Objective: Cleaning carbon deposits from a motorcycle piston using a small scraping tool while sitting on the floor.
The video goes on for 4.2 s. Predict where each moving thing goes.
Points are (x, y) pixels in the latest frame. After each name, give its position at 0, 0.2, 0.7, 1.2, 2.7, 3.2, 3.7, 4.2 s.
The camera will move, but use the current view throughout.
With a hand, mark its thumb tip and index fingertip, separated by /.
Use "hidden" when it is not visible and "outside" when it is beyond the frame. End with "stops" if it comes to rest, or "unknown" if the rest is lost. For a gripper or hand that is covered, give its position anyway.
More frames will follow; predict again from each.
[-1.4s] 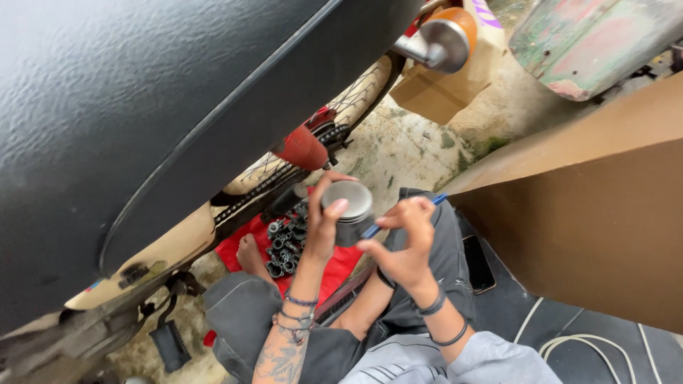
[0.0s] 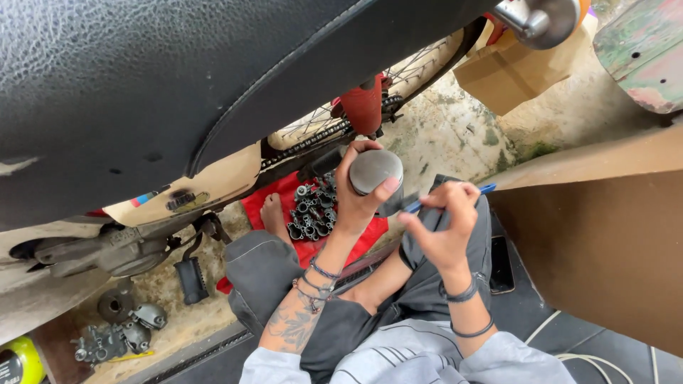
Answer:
gray metal piston: (376, 174) (371, 173) (375, 181) (378, 186) (415, 162) stops
blue scraping tool: (446, 198) (443, 202) (425, 208) (405, 209) (421, 205) (420, 206) (420, 203) (425, 206)
left hand: (398, 183)/(382, 151) (393, 180)/(375, 148) (379, 186)/(376, 156) (390, 193)/(375, 162) (442, 172)/(410, 141) (440, 173)/(409, 142) (437, 173)/(405, 140) (442, 175)/(412, 142)
right hand: (396, 218)/(424, 203) (388, 220)/(416, 206) (396, 218)/(415, 208) (404, 213)/(406, 212) (415, 203)/(416, 201) (410, 204)/(414, 201) (417, 195)/(418, 198) (418, 206)/(420, 202)

